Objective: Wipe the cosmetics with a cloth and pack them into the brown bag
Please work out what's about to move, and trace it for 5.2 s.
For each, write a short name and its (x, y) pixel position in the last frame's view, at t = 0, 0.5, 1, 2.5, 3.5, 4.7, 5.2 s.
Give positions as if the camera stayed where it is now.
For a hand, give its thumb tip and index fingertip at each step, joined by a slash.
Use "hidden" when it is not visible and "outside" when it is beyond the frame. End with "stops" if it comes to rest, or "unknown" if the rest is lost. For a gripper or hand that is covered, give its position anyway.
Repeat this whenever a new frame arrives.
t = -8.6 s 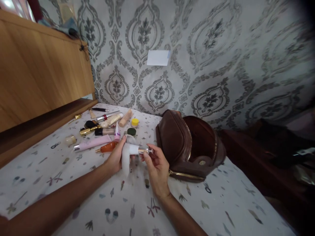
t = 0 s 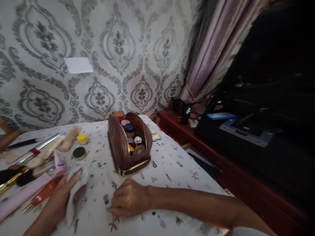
white cloth: (77, 190) (69, 188) (66, 187) (62, 186) (69, 188) (74, 185) (74, 180)
small jar with dark green lid: (80, 153) (80, 153) (80, 153) (83, 166) (72, 174) (75, 167) (79, 169)
left hand: (86, 169)/(75, 189) (71, 168)/(78, 176) (59, 165)/(74, 167) (62, 166)/(64, 162) (68, 161)/(76, 164) (63, 165)/(76, 162) (69, 170)/(75, 158)
right hand: (107, 213)/(118, 207) (86, 175)/(99, 184) (78, 154)/(82, 156) (76, 173)/(83, 158) (72, 181)/(69, 166) (71, 173)/(80, 161) (75, 166)/(80, 169)

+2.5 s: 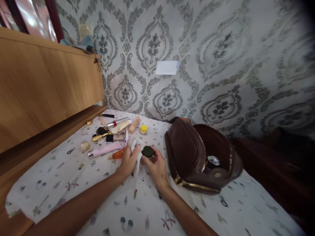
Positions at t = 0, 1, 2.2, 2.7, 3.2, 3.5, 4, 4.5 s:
white cloth: (136, 159) (137, 163) (140, 164) (143, 160) (145, 158) (141, 156) (142, 167) (141, 168)
small jar with dark green lid: (147, 153) (142, 155) (147, 151) (148, 154) (149, 161) (147, 153) stops
left hand: (141, 145)/(139, 142) (141, 143)/(143, 148) (139, 144)/(142, 146) (144, 151)/(145, 143) (148, 156)/(147, 150) (143, 148)/(144, 143) (141, 143)/(145, 145) (143, 144)/(147, 156)
right hand: (143, 155)/(148, 146) (141, 160)/(142, 148) (146, 154)/(150, 148) (149, 151)/(147, 154) (149, 151)/(145, 157) (144, 155)/(147, 147) (143, 156)/(147, 145) (143, 156)/(149, 146)

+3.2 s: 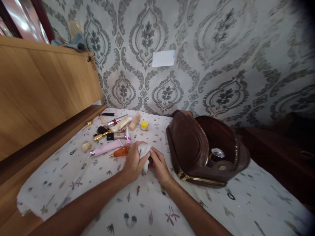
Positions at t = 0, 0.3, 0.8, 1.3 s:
white cloth: (145, 155) (141, 153) (143, 164) (141, 165)
small jar with dark green lid: (150, 157) (148, 149) stops
left hand: (148, 152)/(147, 146) (142, 145)/(144, 140) (140, 140)/(145, 142) (142, 141)/(148, 152)
right hand: (149, 148)/(145, 154) (144, 151)/(147, 143) (143, 152)/(147, 142) (144, 152)/(150, 142)

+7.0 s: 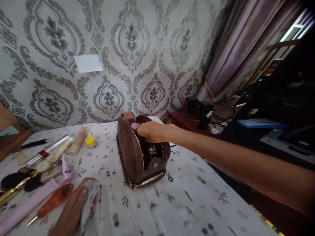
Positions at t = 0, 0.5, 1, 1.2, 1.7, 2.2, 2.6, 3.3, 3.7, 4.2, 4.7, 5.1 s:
white cloth: (91, 200) (90, 199) (88, 198) (88, 200) (83, 202) (79, 207) (73, 205) (59, 199) (80, 204) (78, 207) (83, 196) (75, 210)
small jar with yellow lid: (91, 142) (91, 142) (91, 142) (91, 142) (91, 142) (91, 142) (90, 151) (88, 173) (90, 199) (91, 201) (91, 189) (88, 191)
left hand: (89, 183)/(99, 188) (90, 186)/(98, 188) (89, 184)/(95, 195) (89, 185)/(95, 195) (85, 187)/(91, 195) (81, 187)/(89, 194) (72, 184)/(81, 189) (45, 183)/(55, 171) (81, 193)/(86, 187) (83, 203)/(87, 188) (77, 187)/(83, 181) (77, 190)/(83, 187)

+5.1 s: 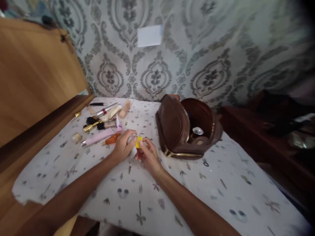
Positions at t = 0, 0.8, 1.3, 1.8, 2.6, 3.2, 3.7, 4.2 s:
white cloth: (132, 147) (128, 149) (128, 149) (131, 146) (137, 147) (129, 146) (130, 153) (127, 156)
small jar with yellow lid: (138, 142) (136, 142) (137, 141) (138, 142) (140, 145) (138, 141) (136, 142) (135, 147)
left hand: (135, 136)/(137, 137) (132, 133)/(133, 138) (129, 131)/(133, 137) (132, 135)/(136, 137) (139, 140)/(143, 138) (129, 129)/(133, 130) (135, 130)/(135, 135) (135, 135)/(139, 136)
right hand: (139, 140)/(139, 142) (132, 145)/(136, 140) (134, 144)/(138, 140) (132, 145)/(137, 142) (136, 147)/(139, 143) (135, 144)/(138, 139) (131, 147)/(136, 135) (128, 151)/(134, 136)

